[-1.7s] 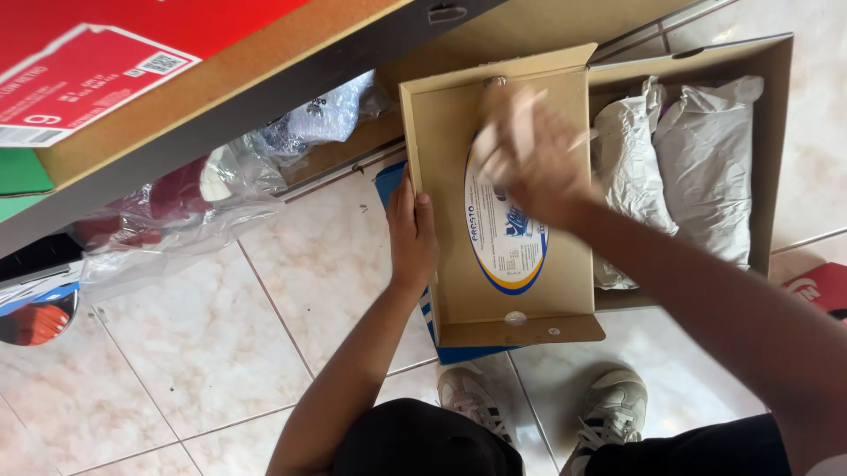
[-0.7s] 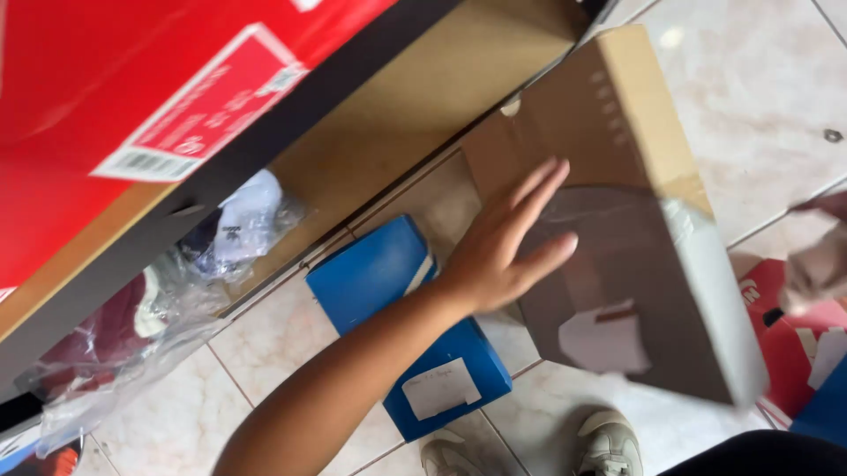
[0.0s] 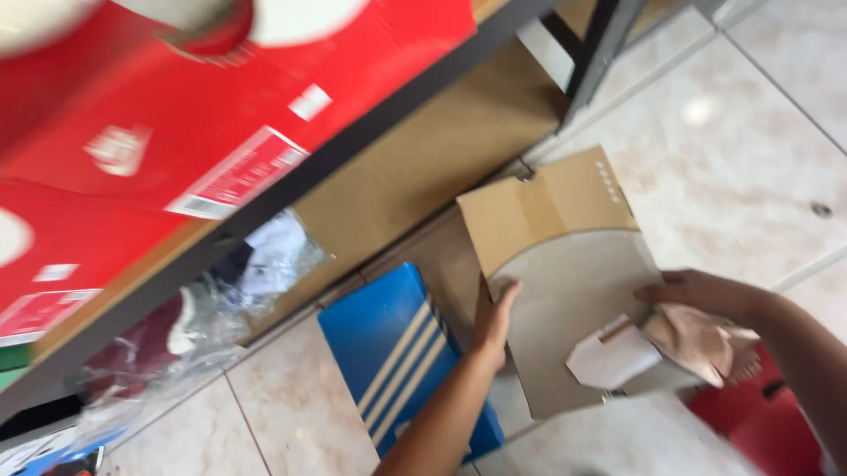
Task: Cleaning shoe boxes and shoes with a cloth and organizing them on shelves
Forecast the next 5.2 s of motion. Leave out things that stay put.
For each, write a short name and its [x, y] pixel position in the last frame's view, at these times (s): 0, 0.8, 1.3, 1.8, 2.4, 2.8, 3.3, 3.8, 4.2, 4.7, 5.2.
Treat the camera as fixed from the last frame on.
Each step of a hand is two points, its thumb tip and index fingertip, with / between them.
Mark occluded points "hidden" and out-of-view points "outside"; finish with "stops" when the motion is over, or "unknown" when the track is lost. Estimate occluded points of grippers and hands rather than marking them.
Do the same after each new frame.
beige cleaning cloth: [697, 340] [688, 268] [763, 266] [640, 215] [605, 191] [573, 338] [372, 327] [453, 313] [665, 442] outside [716, 387]
tan and grey shoe box: [576, 280] [551, 221] [562, 166] [569, 124] [556, 130] [549, 164] stops
blue Adidas shoe box: [404, 364] [404, 364] [404, 364] [404, 364] [404, 364] [404, 364] [454, 352] [455, 365] [482, 366] [482, 365] [532, 241]
left hand: [517, 282]/[493, 266] [491, 261]/[468, 253] [493, 198]/[476, 206] [523, 191]/[466, 189] [518, 171]/[474, 179] [420, 362]/[389, 333] [413, 394]/[391, 370] [420, 396]/[389, 373] [414, 330]/[393, 300] [397, 334]/[389, 314] [387, 203]/[364, 171]
right hand: [650, 293]/[644, 293] [658, 228]/[649, 214] [748, 200]/[721, 212] [674, 168]/[647, 164] [630, 148]/[645, 146] [566, 304]/[550, 303] [354, 365]/[353, 334] [444, 368]/[424, 341] [609, 429]/[593, 391] [573, 447]/[574, 391] [687, 342]/[654, 308]

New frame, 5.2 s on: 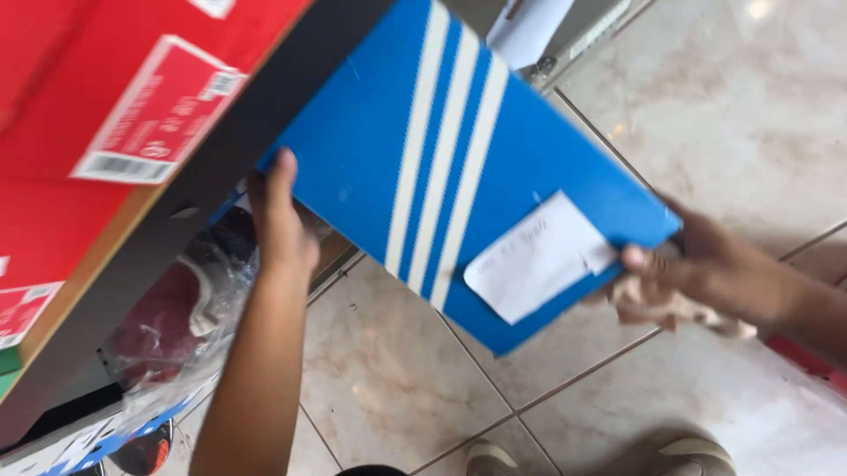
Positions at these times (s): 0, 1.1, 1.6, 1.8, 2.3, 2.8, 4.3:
beige cleaning cloth: [668, 304] [485, 163] [518, 200] [611, 324] outside outside outside
blue Adidas shoe box: [470, 178] [437, 36] [467, 58] stops
red Nike shoe box: [814, 357] [814, 357] [814, 357] [814, 357] [814, 357] [814, 357] [835, 334]
blue Adidas shoe box: hidden hidden hidden outside outside outside [626, 237]
left hand: [287, 165]/[273, 137] [318, 9]/outside [380, 85]/[344, 80] [432, 203]/[431, 173] [695, 339]/[702, 308] outside [743, 298]/[754, 263]
right hand: [627, 259]/[606, 228] [467, 142]/[524, 52] [504, 162]/[556, 99] [600, 279]/[578, 233] outside outside [831, 314]/[841, 306]

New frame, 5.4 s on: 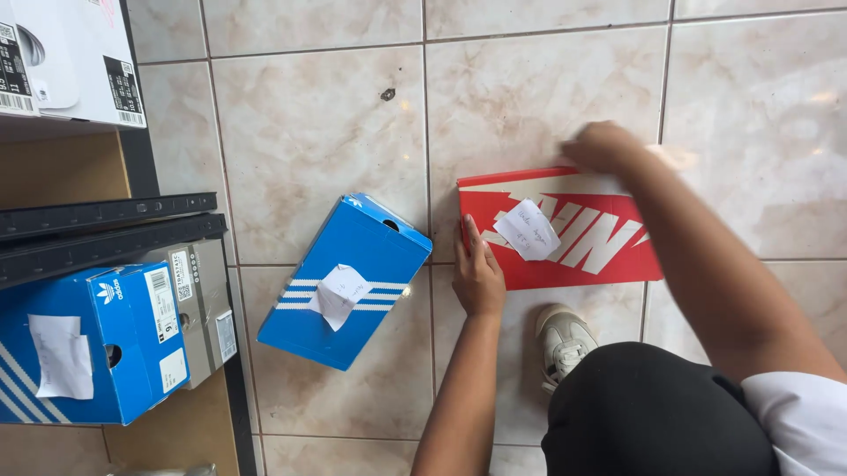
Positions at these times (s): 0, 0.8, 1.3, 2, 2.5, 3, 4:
beige cleaning cloth: [655, 159] [554, 239] [598, 247] [647, 228] [559, 292] [536, 330] hidden
red Nike shoe box: [562, 227] [550, 218] [548, 217] [538, 190] [530, 202] [546, 214] [569, 242]
left hand: [482, 243]/[469, 215] [470, 243]/[460, 214] [470, 241]/[456, 215] [473, 240]/[444, 214] [473, 232]/[457, 211] [478, 230]/[468, 206] [466, 239]/[468, 228]
right hand: [560, 154]/[575, 161] [509, 259]/[497, 231] [544, 259]/[545, 225] [670, 214]/[657, 212] [576, 268]/[562, 256] [556, 299]/[554, 303] [627, 250]/[674, 211]

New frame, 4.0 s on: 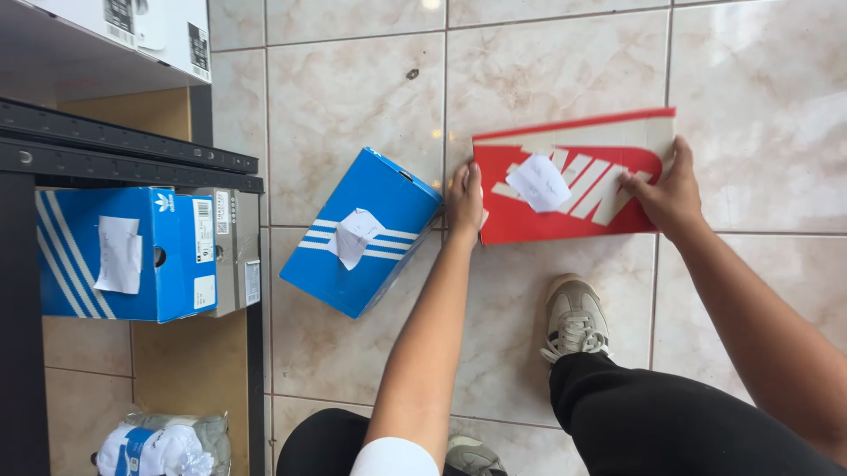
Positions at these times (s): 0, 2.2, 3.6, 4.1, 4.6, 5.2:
beige cleaning cloth: hidden [679, 187] [589, 294] [441, 475] outside [205, 434]
red Nike shoe box: [572, 178] [528, 149] [407, 281] [242, 475] outside [81, 423]
left hand: [473, 170]/[476, 168] [470, 176]/[437, 154] [277, 386]/[241, 313] outside outside [109, 444]/[101, 440]
right hand: [627, 179]/[672, 139] [691, 152]/[682, 153] [554, 263]/[556, 262] [389, 418]/[393, 336] outside [148, 423]/[190, 409]

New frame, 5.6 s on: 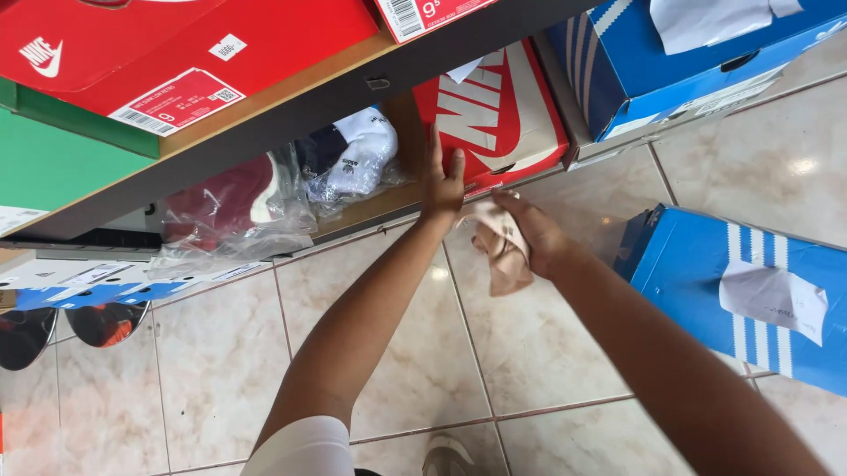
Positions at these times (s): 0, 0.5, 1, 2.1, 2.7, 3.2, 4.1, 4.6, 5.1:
beige cleaning cloth: [500, 247] [794, 285] [685, 218] [803, 280] [685, 276] [594, 281] [661, 312] [705, 250] [649, 253]
blue Adidas shoe box: [748, 294] [728, 305] [716, 277] [701, 287] [731, 288] [712, 317] [718, 260] [742, 243] [708, 260]
left hand: [464, 155]/[438, 126] [629, 277]/[605, 233] [624, 258]/[606, 230] [622, 257]/[603, 228] [697, 318]/[698, 259] [607, 291]/[607, 274] [659, 327]/[655, 301] [717, 273]/[699, 241] [656, 240]/[641, 179]
right hand: [503, 191]/[499, 209] [804, 275]/outside [659, 196]/[667, 199] [807, 288]/outside [730, 259]/[674, 238] [782, 302]/[813, 286] [749, 328]/[774, 331] [677, 304]/[711, 249] [628, 292]/[639, 286]

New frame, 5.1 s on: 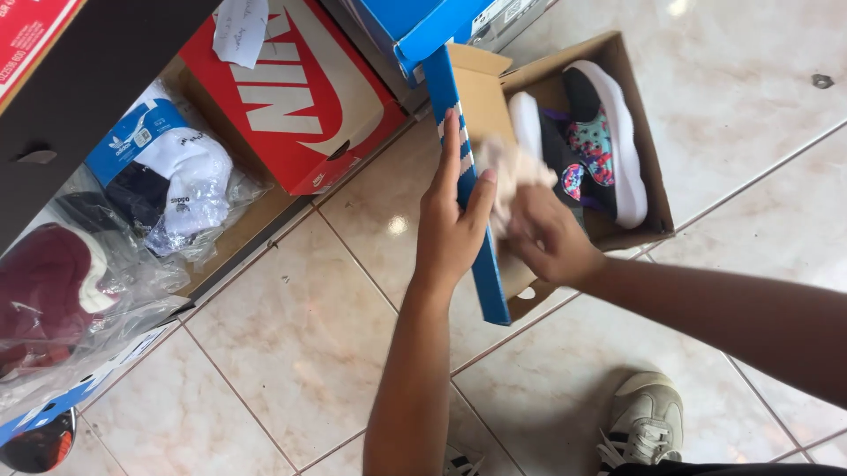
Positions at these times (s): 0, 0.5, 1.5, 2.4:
beige cleaning cloth: [513, 178] [517, 263] [720, 305] [446, 249]
blue Adidas shoe box: [549, 172] [564, 158] [623, 191] [292, 131]
left hand: [493, 170]/[454, 111] [495, 167]/[468, 99] [570, 234]/[534, 186] [226, 165]/[254, 166]
right hand: [508, 227]/[516, 216] [562, 274]/[544, 278] [656, 255]/[654, 215] [399, 180]/[422, 149]

